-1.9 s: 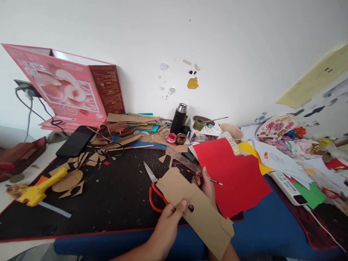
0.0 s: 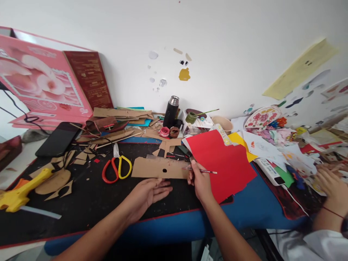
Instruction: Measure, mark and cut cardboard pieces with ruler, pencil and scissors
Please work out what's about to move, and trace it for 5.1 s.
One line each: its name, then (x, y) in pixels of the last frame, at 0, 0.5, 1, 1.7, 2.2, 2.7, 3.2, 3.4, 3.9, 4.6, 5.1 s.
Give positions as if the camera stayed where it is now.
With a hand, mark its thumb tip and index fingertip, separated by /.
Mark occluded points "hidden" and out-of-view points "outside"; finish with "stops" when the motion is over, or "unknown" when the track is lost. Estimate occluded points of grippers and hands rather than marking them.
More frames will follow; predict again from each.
clear plastic ruler: (168, 162) (164, 171) (165, 177) (161, 176) stops
red pencil: (202, 170) (197, 176) (207, 173) (190, 174) (196, 173) (196, 172) (195, 173) stops
left hand: (164, 179)/(168, 181) (151, 180)/(156, 169) (147, 181)/(154, 178) (150, 187)/(158, 180) (149, 187)/(154, 178) stops
right hand: (193, 160)/(191, 172) (185, 166)/(183, 178) (199, 162)/(191, 169) (180, 166)/(177, 169) (189, 162)/(183, 167) (187, 162)/(182, 168) (186, 162)/(181, 167) stops

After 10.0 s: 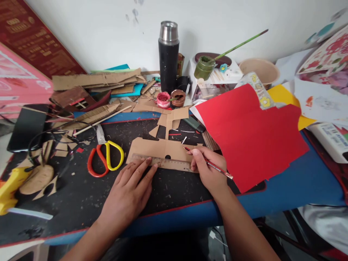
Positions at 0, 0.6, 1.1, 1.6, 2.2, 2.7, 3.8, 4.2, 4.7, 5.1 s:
clear plastic ruler: (163, 163) (163, 163) (163, 163) (163, 163) (163, 163) (163, 163) (157, 161) (152, 161) (150, 161) (156, 162)
red pencil: (209, 162) (208, 163) (207, 163) (207, 163) (207, 163) (208, 161) (167, 151) (157, 151) (155, 152) (162, 152)
right hand: (194, 149)/(187, 156) (193, 150)/(186, 155) (192, 150)/(186, 154) (192, 150)/(186, 155) (192, 150)/(187, 156) (194, 148)/(187, 155) (147, 145)/(149, 156) (138, 148)/(144, 157) (138, 148)/(144, 158) (144, 148)/(149, 159)

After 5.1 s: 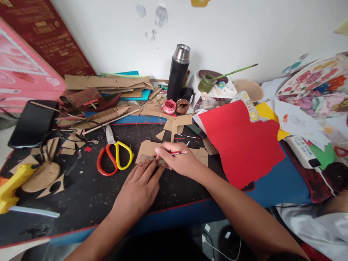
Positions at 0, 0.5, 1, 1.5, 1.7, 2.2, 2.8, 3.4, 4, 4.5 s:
red pencil: (171, 154) (182, 155) (188, 156) (190, 158) (194, 158) (199, 160) (199, 161) (212, 163) (214, 164) (217, 165)
right hand: (155, 149)/(159, 159) (166, 149)/(168, 161) (173, 150)/(174, 161) (176, 151)/(176, 162) (181, 151)/(180, 162) (186, 153)/(186, 164) (186, 154)/(186, 166) (198, 155)/(199, 168) (201, 156)/(200, 168) (204, 156)/(202, 167)

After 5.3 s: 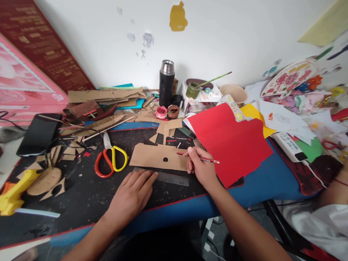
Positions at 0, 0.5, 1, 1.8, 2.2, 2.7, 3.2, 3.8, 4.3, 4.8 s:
cardboard piece with round hole: (162, 157) (162, 157) (162, 157) (162, 157) (162, 157) (162, 157) (163, 157) (162, 157) (153, 137) (167, 120)
clear plastic ruler: (162, 177) (161, 176) (159, 178) (161, 189) (159, 188) (158, 184) (154, 187) stops
red pencil: (198, 157) (199, 158) (205, 163) (202, 164) (202, 164) (200, 164) (200, 163) (201, 164) (209, 166) (197, 163)
left hand: (149, 182)/(158, 174) (149, 182)/(158, 172) (150, 181)/(157, 173) (158, 188)/(158, 179) (162, 192)/(158, 182) (157, 186)/(156, 181) (152, 165)/(155, 146) (155, 163)/(158, 145) (144, 152)/(139, 132) (161, 138)/(152, 119)
right hand: (189, 146)/(185, 158) (191, 145)/(185, 155) (199, 150)/(193, 158) (197, 151)/(190, 159) (196, 151)/(189, 159) (194, 152)/(189, 159) (194, 152)/(188, 158) (196, 152)/(189, 159) (206, 152)/(197, 157) (189, 150)/(182, 154)

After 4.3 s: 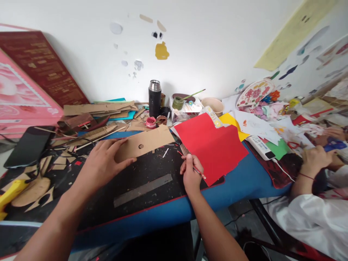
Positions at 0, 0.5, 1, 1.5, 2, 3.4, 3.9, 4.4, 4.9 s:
cardboard piece with round hole: (142, 144) (154, 128) (157, 133) (147, 145) (129, 128) (136, 130) (136, 130) (135, 128) (139, 132)
red pencil: (192, 166) (182, 164) (171, 150) (173, 147) (173, 158) stops
left hand: (134, 157)/(129, 139) (149, 143)/(142, 127) (151, 150)/(142, 131) (145, 147)/(149, 152) (126, 134)/(132, 133) (131, 135)/(137, 140) (131, 135)/(136, 141) (130, 134)/(136, 140) (133, 136)/(136, 144)
right hand: (189, 154)/(182, 159) (175, 153)/(169, 157) (161, 138)/(159, 149) (159, 137)/(160, 151) (164, 148)/(161, 158) (163, 152)/(159, 161) stops

